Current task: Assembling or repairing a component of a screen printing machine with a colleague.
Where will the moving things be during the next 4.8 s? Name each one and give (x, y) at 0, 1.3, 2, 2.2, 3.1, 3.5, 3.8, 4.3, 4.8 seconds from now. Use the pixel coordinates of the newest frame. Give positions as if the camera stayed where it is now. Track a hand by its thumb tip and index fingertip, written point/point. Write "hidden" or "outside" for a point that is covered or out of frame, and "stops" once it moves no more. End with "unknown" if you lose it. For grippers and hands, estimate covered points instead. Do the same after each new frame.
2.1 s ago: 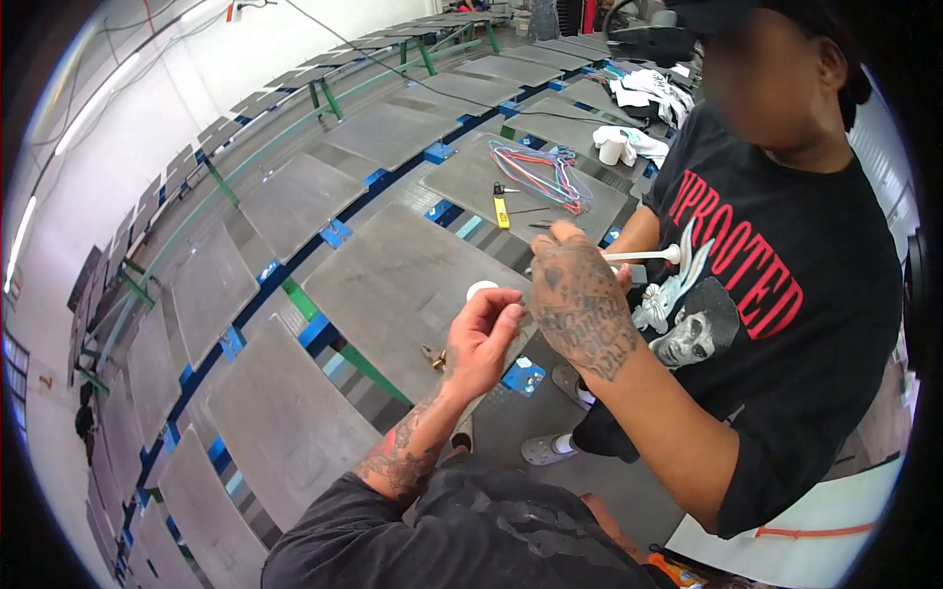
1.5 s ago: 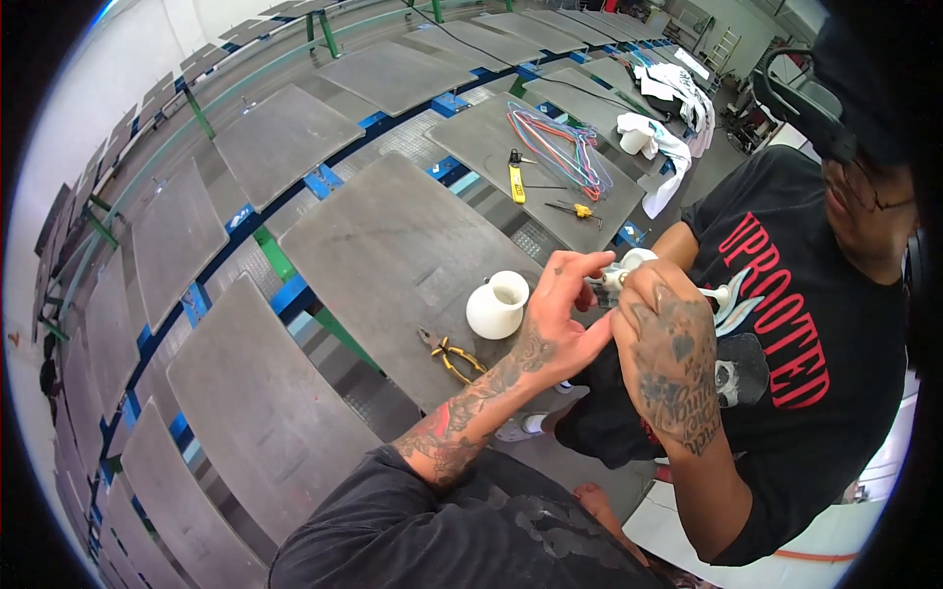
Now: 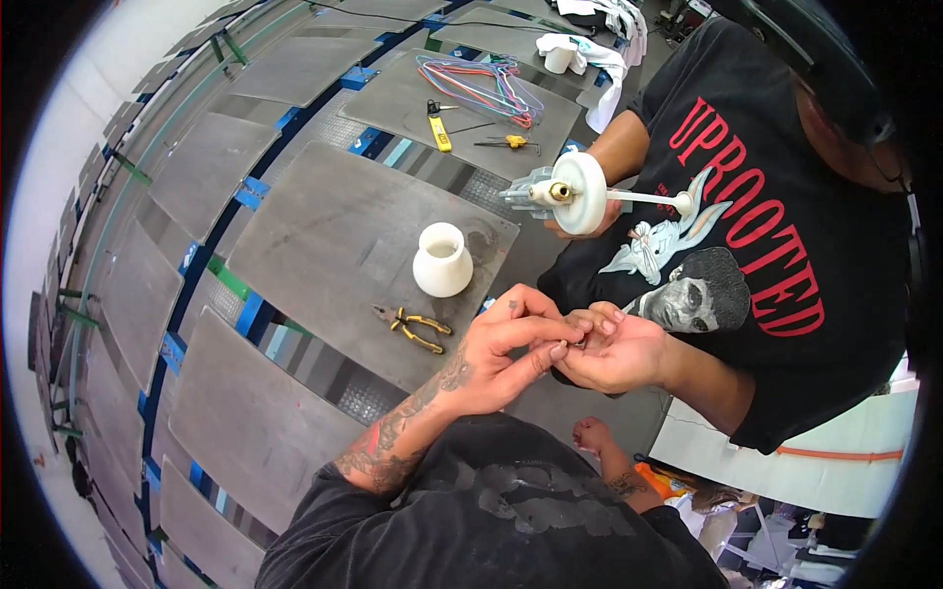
small white-tipped metal valve piece: (572, 346) (515, 357) (536, 370) (539, 370) (532, 375) (529, 377) (530, 378) (526, 370) (510, 375)
left hand: (563, 355)/(576, 335) (494, 346)/(509, 335) (515, 365)/(522, 350) (526, 378)/(521, 351) (512, 377)/(520, 357) (507, 371)/(523, 358) (507, 369)/(525, 359) (502, 359)/(523, 356) (491, 372)/(514, 362)
right hand: (573, 429)/(573, 431) (539, 387)/(552, 371) (535, 382)/(548, 364) (540, 381)/(553, 365) (534, 385)/(542, 368) (533, 389)/(542, 374) (530, 391)/(540, 376) (523, 384)/(535, 367) (508, 383)/(517, 368)

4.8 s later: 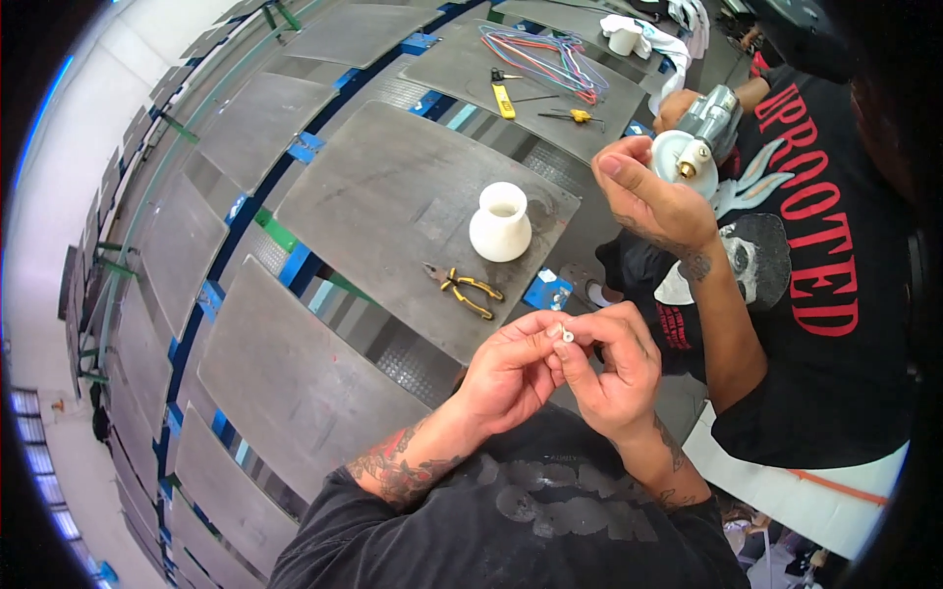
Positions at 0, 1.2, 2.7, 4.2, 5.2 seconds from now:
small white-tipped metal valve piece: (566, 334) (345, 494) (382, 520) (414, 530) (411, 518)
left hand: (546, 330)/(570, 323) (341, 485)/(351, 472) (381, 534)/(371, 528) (395, 528)/(409, 523) (396, 513)/(406, 509)
right hand: (564, 341)/(575, 325) (335, 503)/(329, 497) (390, 514)/(376, 514) (427, 516)/(410, 521) (423, 505)/(405, 512)

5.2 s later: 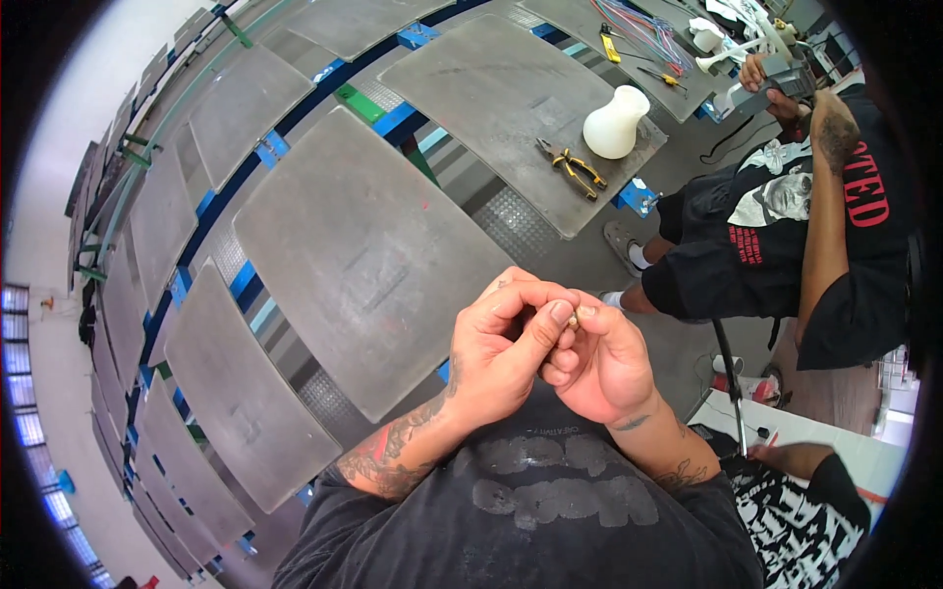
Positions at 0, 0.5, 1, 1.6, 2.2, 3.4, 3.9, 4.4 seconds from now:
small white-tipped metal valve piece: (573, 320) (570, 403) (564, 392) (572, 389) (566, 415) (575, 388) (586, 379) (642, 343)
left hand: (560, 308)/(571, 304) (506, 296)/(508, 291) (506, 306)/(508, 298) (523, 320)/(522, 314) unknown
right hand: (589, 302)/(567, 311) (576, 409)/(574, 392) (569, 400)/(564, 382) (575, 402)/(574, 387) (573, 420)/(566, 406) (579, 400)/(571, 385) (590, 387)/(583, 371) (645, 353)/(636, 342)

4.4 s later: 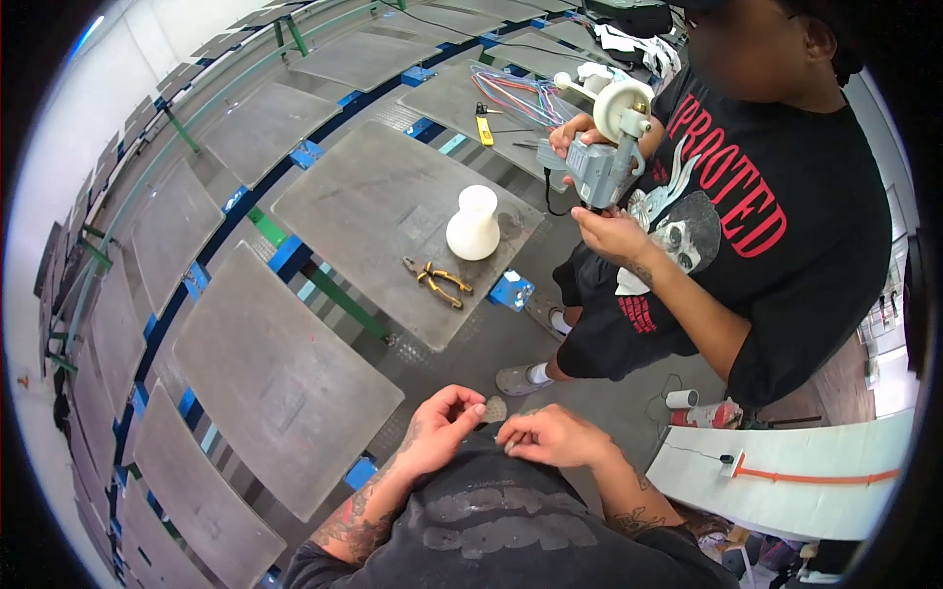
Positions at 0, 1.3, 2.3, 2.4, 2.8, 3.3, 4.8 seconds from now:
small white-tipped metal valve piece: (508, 446) (562, 353) (554, 351) (555, 352) (554, 357) (550, 358) (533, 337)
left hand: (480, 406)/(480, 402) (558, 359)/(556, 344) (549, 357)/(549, 343) (549, 359)/(549, 345) (551, 363)/(552, 346) (548, 364)/(551, 346) (526, 343)/(528, 329)
right hand: (512, 456)/(504, 446) (564, 347)/(547, 339) (562, 348)/(551, 341) (562, 350)/(553, 343) (559, 355)/(554, 345) (556, 358)/(552, 345) (547, 328)/(539, 321)

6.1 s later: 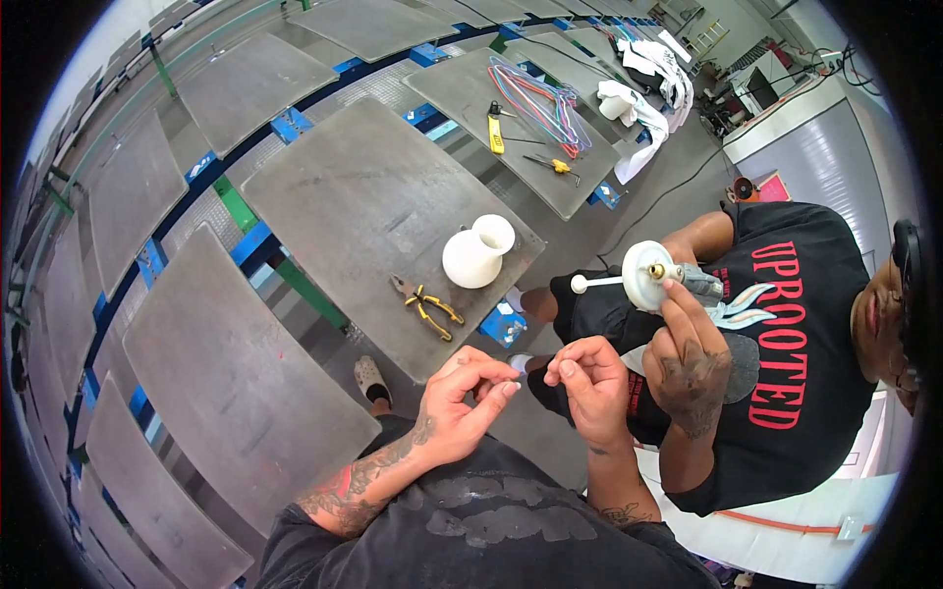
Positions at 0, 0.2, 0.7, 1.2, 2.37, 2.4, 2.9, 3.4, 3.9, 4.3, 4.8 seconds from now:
small white-tipped metal valve piece: (517, 383) (523, 390) (530, 406) (530, 417) (538, 407) (538, 407) (529, 400) (532, 405) (534, 383) (501, 460) (504, 451)
left hand: (510, 389)/(512, 375) (515, 393)/(519, 378) (519, 416)/(524, 400) (517, 422)/(518, 410) (527, 404)/(523, 400) (527, 404)/(523, 400) (523, 403)/(522, 396) (521, 406)/(523, 404) (498, 389)/(502, 389) (461, 414)/(453, 409) (458, 414)/(447, 409)
right hand: (564, 363)/(565, 358) (541, 390)/(540, 372) (532, 414)/(536, 399) (527, 424)/(538, 410) (538, 408)/(545, 400) (538, 408)/(545, 400) (535, 403)/(543, 394) (533, 407)/(540, 397) (536, 394)/(539, 382) (510, 462)/(504, 456) (518, 458)/(511, 449)

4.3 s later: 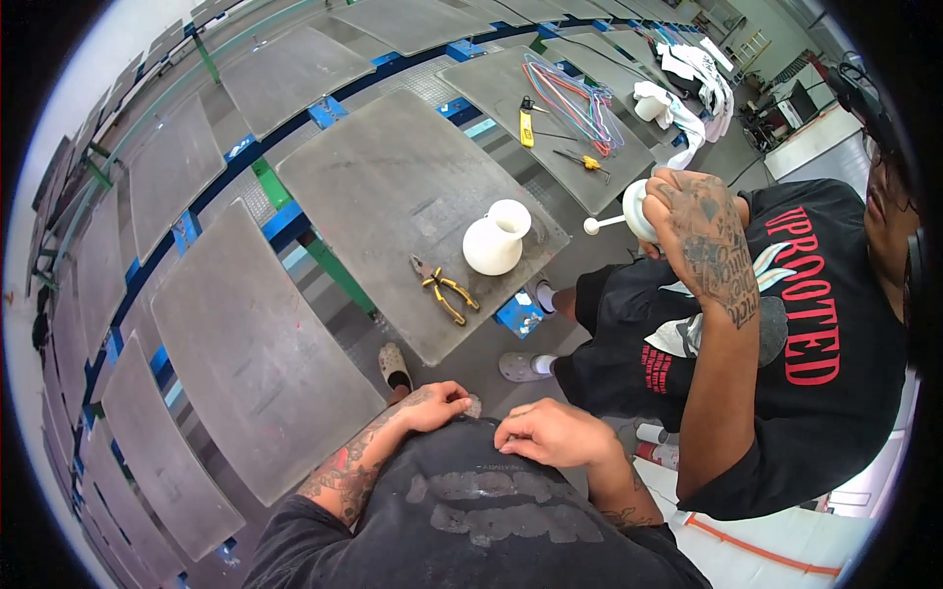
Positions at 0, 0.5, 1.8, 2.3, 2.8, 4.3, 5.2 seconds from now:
small white-tipped metal valve piece: (500, 446) (495, 428) hidden (556, 383) (538, 399) (504, 373) (528, 397)
left hand: (471, 400)/(465, 396) (470, 402)/(460, 397) (470, 409)/(461, 403) (496, 386)/(493, 370) (524, 406)/(523, 394) (494, 376)/(496, 372) (520, 402)/(522, 387)
right hand: (509, 449)/(503, 443) (509, 437)/(502, 426) outside/(596, 577) (570, 387)/(550, 377) (538, 404)/(533, 391) (516, 390)/(519, 377) (543, 401)/(546, 363)

